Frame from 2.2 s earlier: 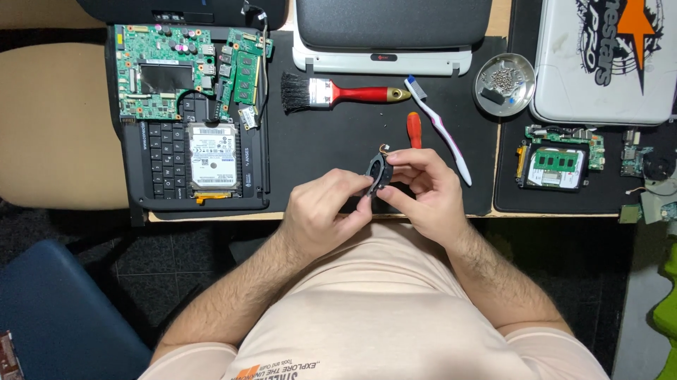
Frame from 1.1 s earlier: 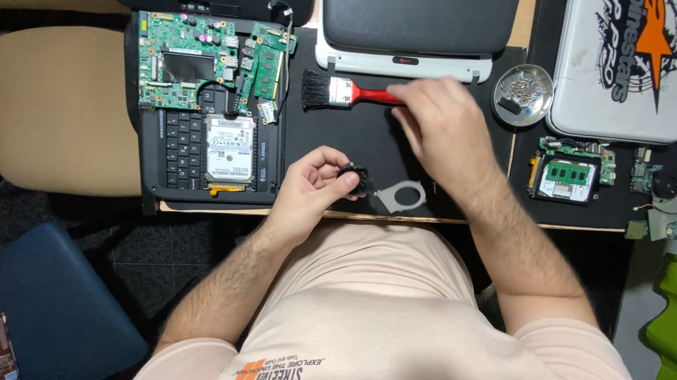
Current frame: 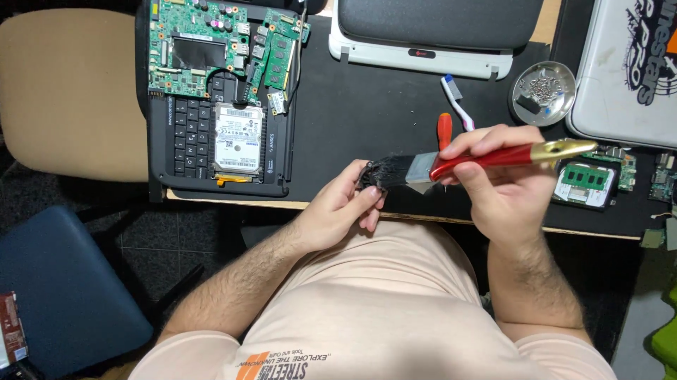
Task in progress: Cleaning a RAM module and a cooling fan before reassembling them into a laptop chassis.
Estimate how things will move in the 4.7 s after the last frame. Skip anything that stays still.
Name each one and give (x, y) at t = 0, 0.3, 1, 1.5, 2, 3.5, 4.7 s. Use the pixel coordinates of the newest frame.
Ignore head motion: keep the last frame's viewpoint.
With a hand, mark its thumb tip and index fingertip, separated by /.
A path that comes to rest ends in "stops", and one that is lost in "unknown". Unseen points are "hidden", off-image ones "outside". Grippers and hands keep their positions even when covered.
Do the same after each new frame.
red-handled paintbrush: (465, 165) (478, 142) (478, 164) (483, 149) (472, 153) (470, 164) (480, 149)
left hand: (377, 189)/(380, 188) (376, 188)/(376, 198) (367, 176)/(376, 190) (361, 180)/(379, 193) (368, 191)/(381, 193) (365, 176)/(379, 184) (369, 183)/(371, 194)
right hand: (462, 162)/(482, 148) (467, 133)/(493, 133) (484, 161)/(500, 149) (481, 140)/(502, 142) (452, 144)/(481, 149) (461, 160)/(486, 153) (453, 140)/(486, 141)

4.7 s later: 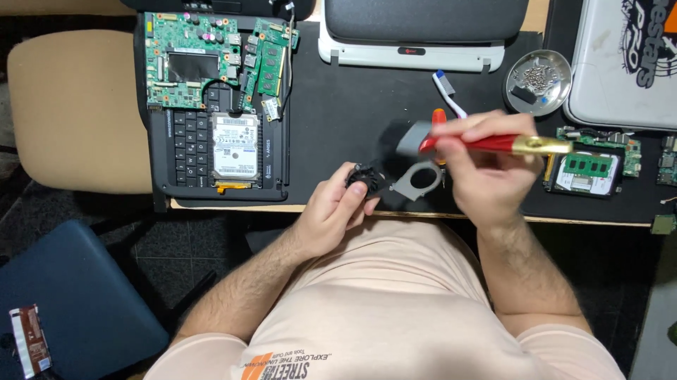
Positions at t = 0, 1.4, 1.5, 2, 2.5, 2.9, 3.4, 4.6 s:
red-handled paintbrush: (465, 142) (451, 147) (473, 134) (442, 154) (450, 151) (462, 132) (448, 145) (460, 142)
right hand: (441, 135)/(473, 133) (434, 144)/(466, 140) (458, 129)/(487, 129) (431, 150)/(461, 146) (435, 149)/(462, 140) (442, 124)/(471, 128) (435, 139)/(461, 136) (443, 134)/(471, 138)

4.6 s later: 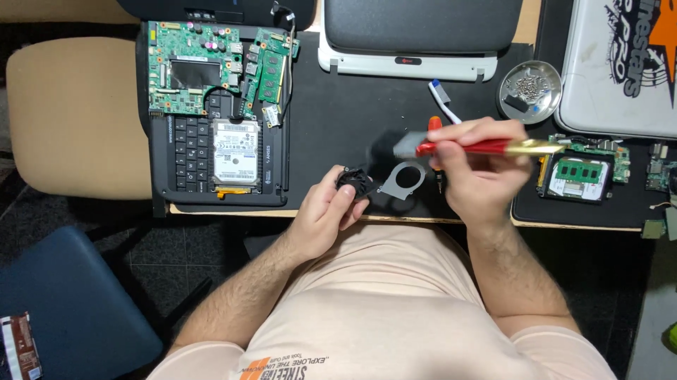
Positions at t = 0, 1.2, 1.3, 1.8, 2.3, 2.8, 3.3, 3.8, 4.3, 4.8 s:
small black cooling fan: (354, 184) (355, 188) (355, 187) (350, 182) (355, 182) (356, 200) (348, 192) (345, 177) (357, 172) (371, 192)
gray metal fan cover plate: (403, 180) (404, 197) (402, 201) (399, 184) (404, 179) (402, 212) (391, 201) (383, 202) (390, 186) (374, 195)
red-handled paintbrush: (455, 148) (465, 156) (441, 162) (461, 152) (454, 143) (423, 105) outside (340, 47) stops
left hand: (347, 183)/(360, 196) (347, 176)/(355, 196) (343, 177)/(359, 200) (349, 188)/(356, 195) (348, 185)/(362, 197) (350, 198)/(361, 205) (343, 194)/(347, 184) (338, 172)/(346, 154) (365, 194)/(359, 152) (365, 201)/(376, 172)
right hand: (438, 140)/(465, 144) (475, 143)/(490, 145) (429, 156)/(454, 153) (459, 144)/(483, 143) (435, 135)/(464, 140) (435, 124)/(442, 111) (336, 106)/(322, 31) (389, 209)/(390, 178) (384, 208)/(386, 178) (380, 210)/(380, 192)

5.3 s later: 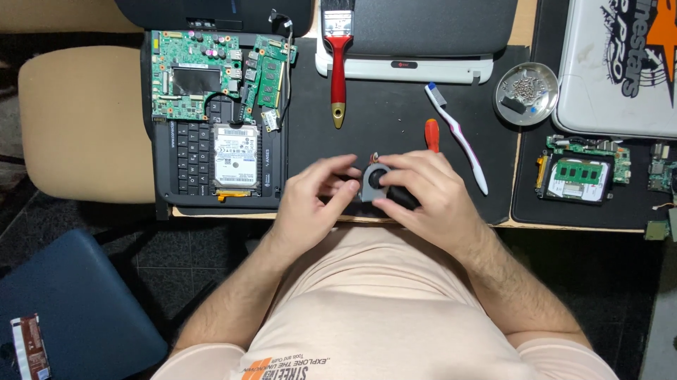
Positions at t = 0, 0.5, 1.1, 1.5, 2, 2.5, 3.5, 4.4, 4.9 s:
small black cooling fan: (376, 182) (372, 170) (374, 167) stops
gray metal fan cover plate: (373, 183) (372, 170) (376, 167) stops
orange screwdriver: (432, 136) (432, 136) (445, 142) (442, 140) (443, 157) (434, 163) (430, 159) (434, 158) (425, 167)
left hand: (356, 182)/(354, 158) (374, 188)/(374, 188) (380, 181)/(381, 180) stops
right hand: (373, 195)/(378, 182) (433, 154)/(449, 137) (439, 143)/(451, 133) (427, 137)/(454, 131) (427, 157)/(459, 143) (411, 171)/(446, 148) (409, 170)/(443, 146) (414, 166)/(448, 142) (409, 172)/(445, 149)

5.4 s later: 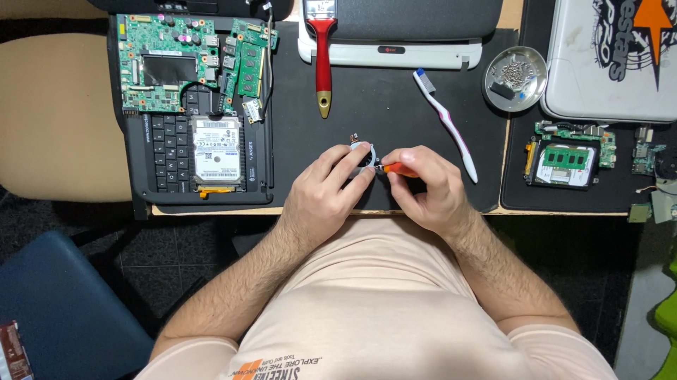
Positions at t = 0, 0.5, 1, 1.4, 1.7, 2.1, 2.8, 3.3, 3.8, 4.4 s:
orange screwdriver: (398, 168) (388, 168) (385, 166) (385, 170) (381, 171) (379, 170) (378, 170) (377, 173) (381, 172) (384, 171)
right hand: (386, 168)/(398, 149) (374, 169)/(377, 168) (380, 168)/(387, 165) (379, 171)/(388, 169) (376, 172)/(378, 168) (371, 171)/(375, 172) (375, 170)/(377, 166) (370, 174)/(371, 172) (372, 173)/(381, 170) (374, 172)/(384, 169)

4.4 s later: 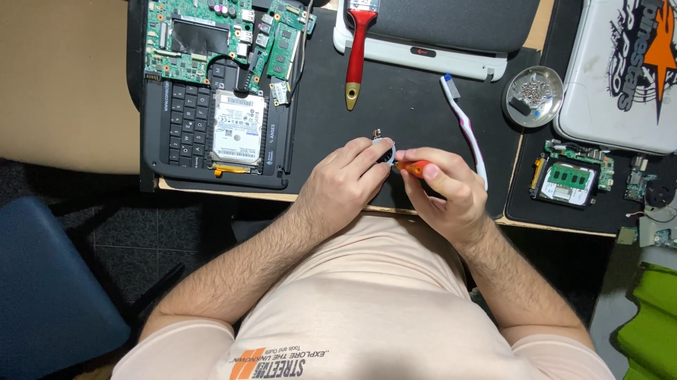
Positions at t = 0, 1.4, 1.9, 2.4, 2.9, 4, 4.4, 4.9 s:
orange screwdriver: (415, 167) (471, 101) (462, 102) (455, 125) (443, 125) stops
left hand: (387, 166)/(385, 166) (386, 169)/(388, 165) (389, 167)/(387, 167) (391, 169)/(389, 165) (392, 167)/(390, 164) (394, 171)/(396, 152) stops
right hand: (401, 167)/(419, 164) (455, 106)/(515, 79) (447, 107)/(496, 80) (446, 130)/(494, 100) (430, 132)/(473, 100) (426, 132)/(469, 99) (426, 132)/(470, 99) (431, 133)/(477, 101)

